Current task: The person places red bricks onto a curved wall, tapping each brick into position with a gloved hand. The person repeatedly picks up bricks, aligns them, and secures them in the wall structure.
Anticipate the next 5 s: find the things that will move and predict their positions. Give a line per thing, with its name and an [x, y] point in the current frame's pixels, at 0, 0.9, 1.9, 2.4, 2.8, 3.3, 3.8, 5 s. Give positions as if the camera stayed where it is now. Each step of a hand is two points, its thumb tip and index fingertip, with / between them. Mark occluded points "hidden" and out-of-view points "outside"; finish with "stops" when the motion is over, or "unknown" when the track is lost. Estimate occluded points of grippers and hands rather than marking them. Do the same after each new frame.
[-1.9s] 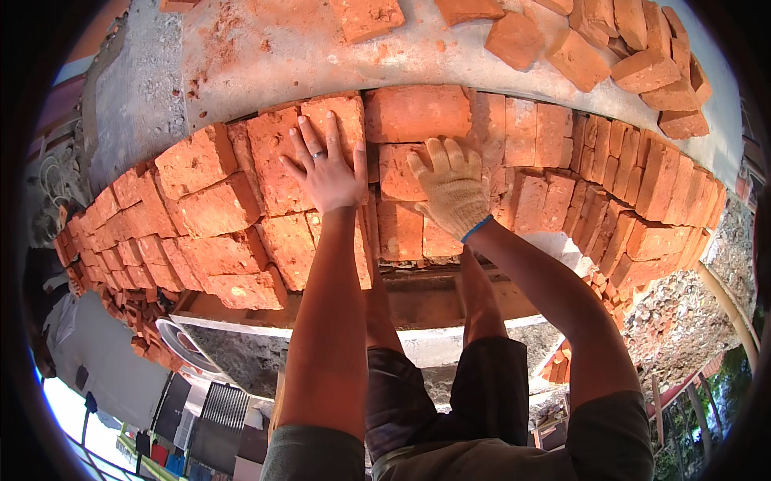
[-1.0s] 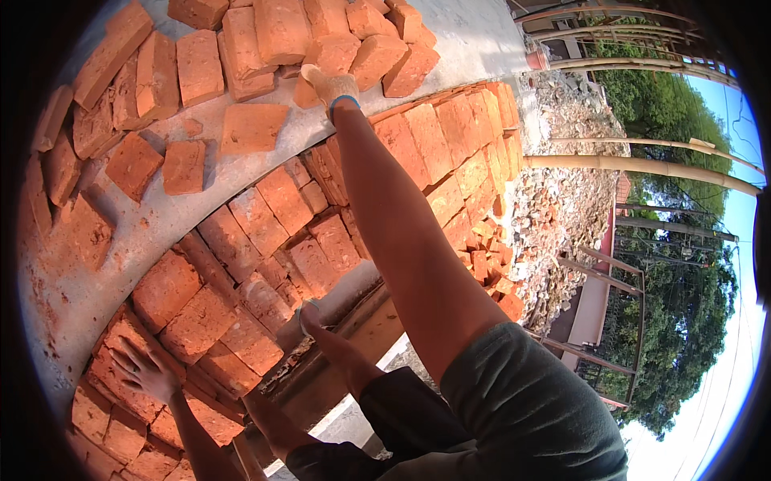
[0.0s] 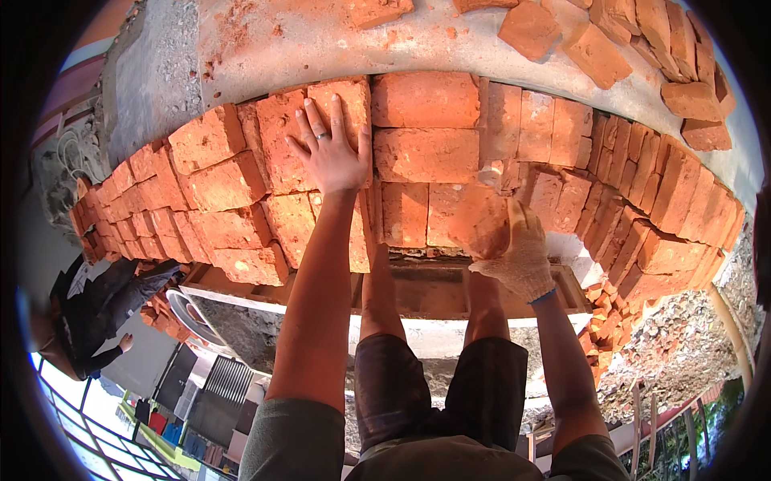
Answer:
red clay brick: [479, 220] [426, 206] stops
red clay brick: hidden hidden hidden hidden [464, 275] [420, 258] [403, 251] [424, 247]
right hand: [480, 255]/[514, 195] [455, 199]/[451, 201] unknown

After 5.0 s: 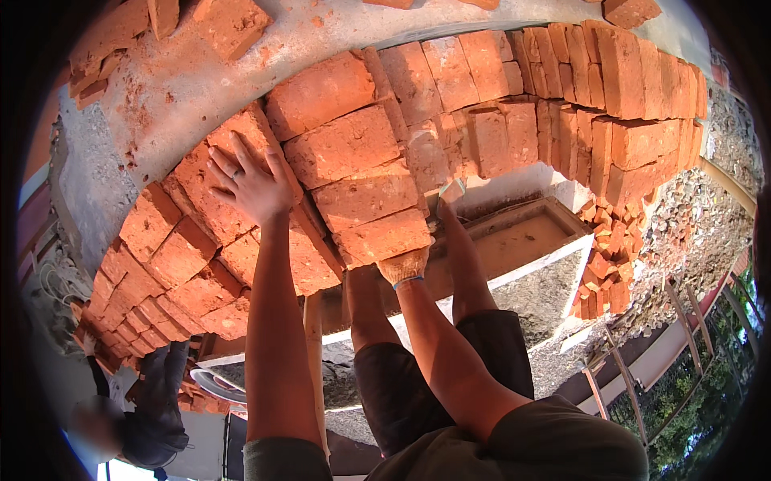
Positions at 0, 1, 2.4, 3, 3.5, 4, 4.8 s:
short red brick piece: [488, 142] [488, 142] [484, 132] [478, 137] [458, 141] stops
short red brick piece: [520, 135] [520, 135] [520, 135] [520, 135] [520, 135] [516, 124] [490, 132]
right hand: [438, 236]/[405, 216] [445, 198]/[444, 196] [460, 149]/[499, 127] [470, 139]/[506, 123] [461, 147]/[475, 130] [496, 124]/[537, 119] [485, 132]/[507, 133]

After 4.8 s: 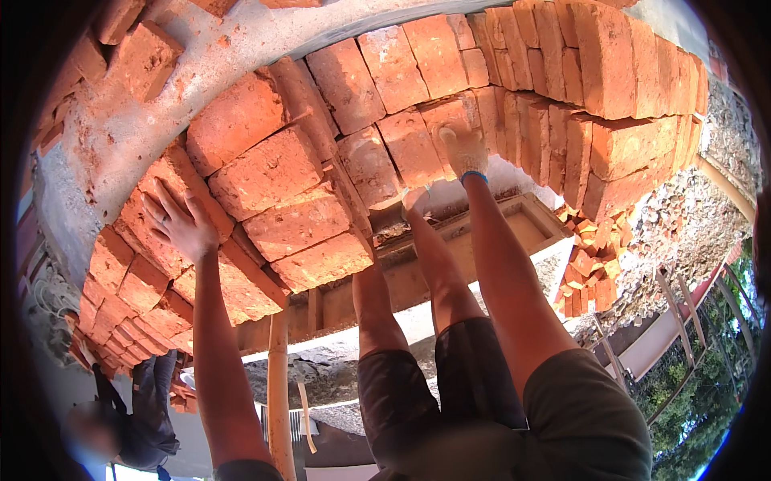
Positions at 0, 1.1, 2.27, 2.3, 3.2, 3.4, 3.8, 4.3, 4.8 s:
red clay brick: hidden hidden outside outside [371, 62] [371, 57] [367, 58] [362, 59] [357, 60]
red clay brick: hidden [85, 122] [85, 122] [85, 122] [85, 122] [85, 122] [85, 122] [90, 144] [448, 125]
right hand: [446, 131]/[474, 129] outside outside outside [395, 61]/[423, 43] [395, 44]/[414, 33] [90, 147]/[69, 130] [103, 140]/[98, 105] [444, 156]/[481, 118]

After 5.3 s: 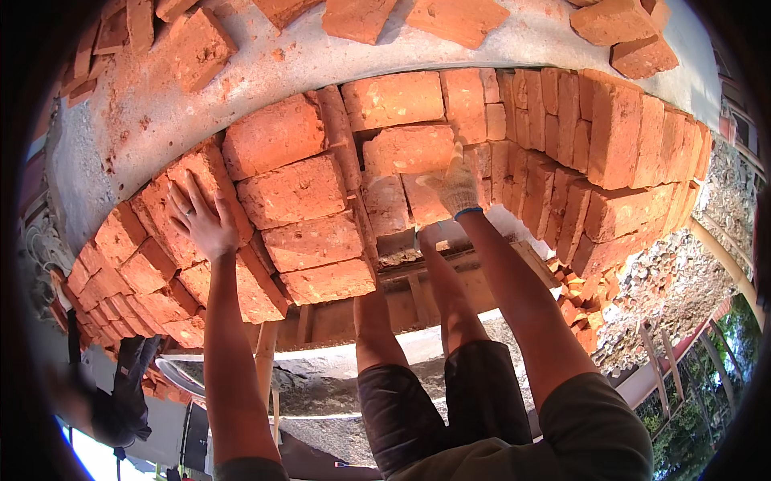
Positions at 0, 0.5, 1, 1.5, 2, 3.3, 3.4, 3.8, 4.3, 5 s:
red clay brick: [138, 17] [138, 17] [138, 17] [131, 37] outside [464, 130] [494, 125] [480, 90] [476, 90] [483, 89]
left hand: [219, 191]/[187, 172] [225, 190]/[191, 171] [240, 189]/[205, 168] [246, 186]/[212, 164] [234, 188]/[199, 166] [226, 194]/[191, 174] [223, 195]/[189, 175] [212, 197]/[180, 177] [212, 197]/[180, 177] [236, 191]/[203, 171]
right hand: [421, 176]/[463, 139] [425, 171]/[463, 132] [372, 86]/[400, 44] [130, 30]/outside outside [492, 128]/[492, 119] [514, 121]/[510, 117] [505, 97]/[496, 91] [494, 93]/[477, 102] [232, 31]/[257, 6]

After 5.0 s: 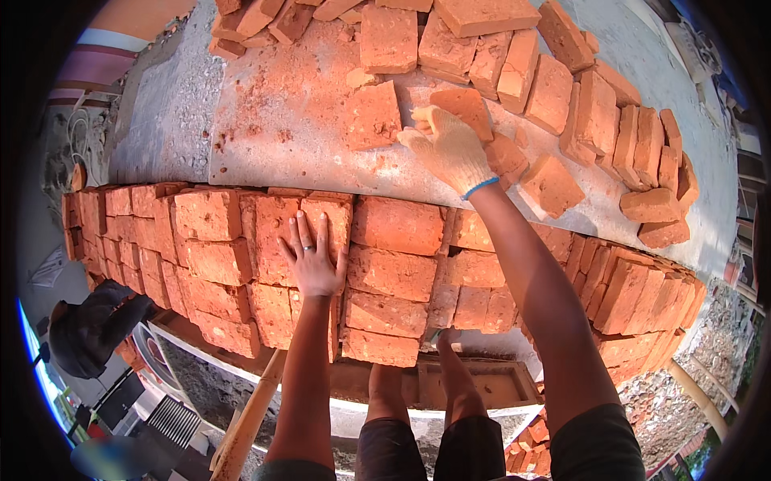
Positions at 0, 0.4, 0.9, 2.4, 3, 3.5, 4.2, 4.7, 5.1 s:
red clay brick: [389, 38] [389, 38] [357, 32] [527, 270] [529, 273] stops
left hand: [342, 246]/[321, 214] [352, 248]/[332, 215] [356, 248]/[335, 215] [326, 238]/[304, 204] [327, 238]/[306, 206] [332, 243]/[311, 210] [345, 247]/[325, 213] [354, 249]/[333, 216] [353, 248]/[332, 215]
right hand: [419, 130]/[437, 116] [358, 60]/[424, 41] [323, 49]/[388, 22] [524, 265]/[525, 286] [531, 256]/[533, 297] [525, 272]/[530, 284] [497, 232]/[521, 216] [476, 42]/[533, 41] [456, 23]/outside

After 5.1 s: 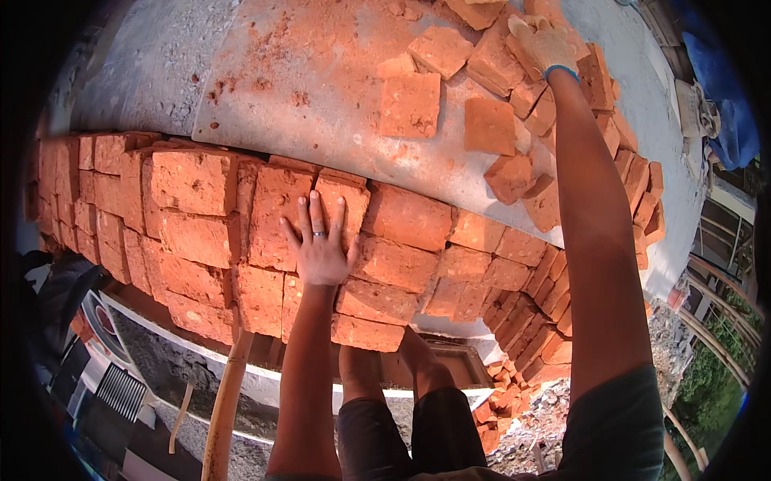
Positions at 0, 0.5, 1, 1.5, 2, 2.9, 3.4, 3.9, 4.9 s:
red clay brick: [545, 42] [526, 214] [488, 328] [485, 295] [480, 295] stops
red half brick: [508, 178] [508, 178] [508, 178] [508, 178] [508, 178] [508, 178] [508, 178] [508, 178] [458, 361]
left hand: [355, 233]/[340, 196] [348, 229]/[334, 192] [332, 224]/[314, 184] [328, 222]/[309, 181] [335, 223]/[319, 186] [337, 221]/[319, 182] [336, 220]/[320, 184] [341, 224]/[327, 187] [455, 305]/[479, 280]
right hand: [514, 37]/[538, 20] [558, 72]/[578, 65] [497, 323]/[492, 318] [484, 287]/[487, 307] [491, 308]/[484, 314] [496, 300]/[485, 297] [485, 296]/[480, 304] [493, 189]/[528, 162] [471, 356]/[457, 351]

